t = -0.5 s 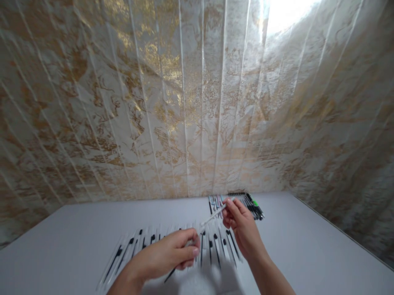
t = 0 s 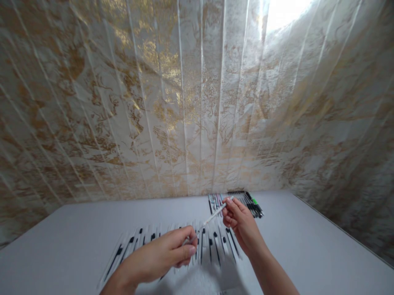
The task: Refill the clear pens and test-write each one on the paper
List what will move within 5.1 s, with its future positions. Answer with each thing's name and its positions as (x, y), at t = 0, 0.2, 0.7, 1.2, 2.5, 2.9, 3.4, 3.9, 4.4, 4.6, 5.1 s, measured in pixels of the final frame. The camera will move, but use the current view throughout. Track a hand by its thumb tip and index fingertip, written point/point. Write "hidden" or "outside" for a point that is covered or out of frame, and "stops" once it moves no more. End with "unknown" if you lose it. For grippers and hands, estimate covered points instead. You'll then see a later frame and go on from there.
white pen with grey end: (215, 214) (215, 213) (216, 214) (214, 218) (221, 200) (213, 207) (194, 215) (196, 213) (185, 225) (184, 224) (184, 221)
black ink refill: (171, 265) (171, 266) (171, 267) hidden (216, 178) hidden hidden hidden hidden hidden hidden
left hand: (198, 249)/(195, 253) (197, 250)/(195, 253) (198, 249)/(195, 253) (195, 248)/(190, 256) (197, 214)/(203, 210) (181, 209)/(188, 203) (172, 206)/(174, 198) (169, 205)/(170, 203) (160, 204)/(163, 208) (160, 204)/(165, 208) (166, 203)/(176, 205)
right hand: (227, 199)/(224, 205) (228, 199)/(225, 205) (228, 199)/(225, 204) (222, 206)/(221, 212) (224, 210)/(220, 203) (215, 212)/(214, 210) (202, 226)/(201, 227) (207, 223)/(204, 224) (197, 237)/(192, 236) (197, 237)/(192, 236) (196, 233)/(192, 234)

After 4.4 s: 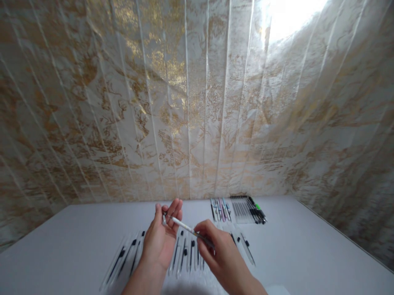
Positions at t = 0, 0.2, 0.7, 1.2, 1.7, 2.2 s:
white pen with grey end: (188, 229) (187, 228) (187, 225) (194, 220) (196, 214) (197, 211)
left hand: (163, 207)/(166, 211) (164, 207)/(169, 211) (170, 206)/(180, 208) (178, 203)/(180, 208) (184, 205)/(185, 202) (182, 204)/(182, 200)
right hand: (200, 242)/(195, 240) (200, 241)/(195, 240) (199, 237)/(195, 238) (202, 232)/(200, 231) (211, 218)/(208, 221) (215, 215)/(216, 223)

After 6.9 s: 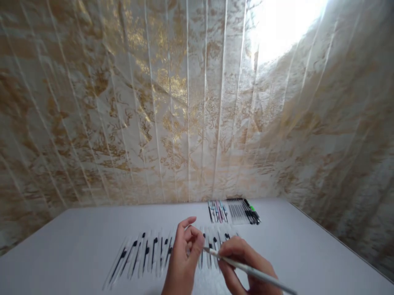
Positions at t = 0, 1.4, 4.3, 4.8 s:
white pen with grey end: hidden (255, 205) (261, 210) (261, 210)
white pen with light blue end: (211, 212) (211, 212) (211, 210) (203, 228)
left hand: (203, 235)/(195, 219) (219, 274)/(218, 246) (213, 213)/(210, 209) (214, 226)/(211, 230)

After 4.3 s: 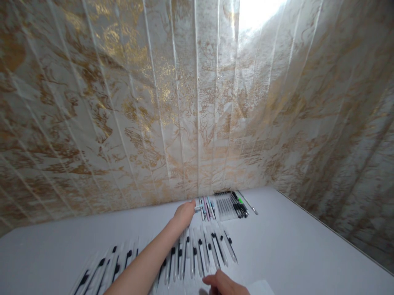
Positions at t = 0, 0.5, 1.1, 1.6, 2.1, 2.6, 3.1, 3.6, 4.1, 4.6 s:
white pen with light blue end: (198, 208) (181, 238) (179, 268) (188, 273) (217, 237) (213, 240) (214, 241) (205, 254) (193, 280) (185, 281)
black ink refill: hidden hidden hidden hidden (183, 292) (180, 294) outside (179, 292) outside outside
left hand: (199, 213)/(196, 208) (194, 233)/(192, 237) (197, 272)/(194, 268) (202, 294)/(198, 282) outside outside outside outside outside (186, 258)/outside

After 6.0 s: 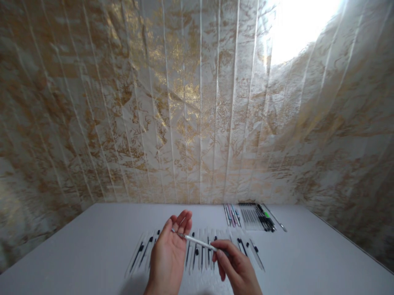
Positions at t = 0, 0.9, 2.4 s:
white pen with light blue end: (200, 243) (211, 236) (214, 229)
left hand: (174, 222)/(177, 219) (203, 224)/(200, 224) (196, 222)/(194, 217)
right hand: (217, 250)/(210, 249) (221, 245)/(215, 250) (230, 237)/(229, 243)

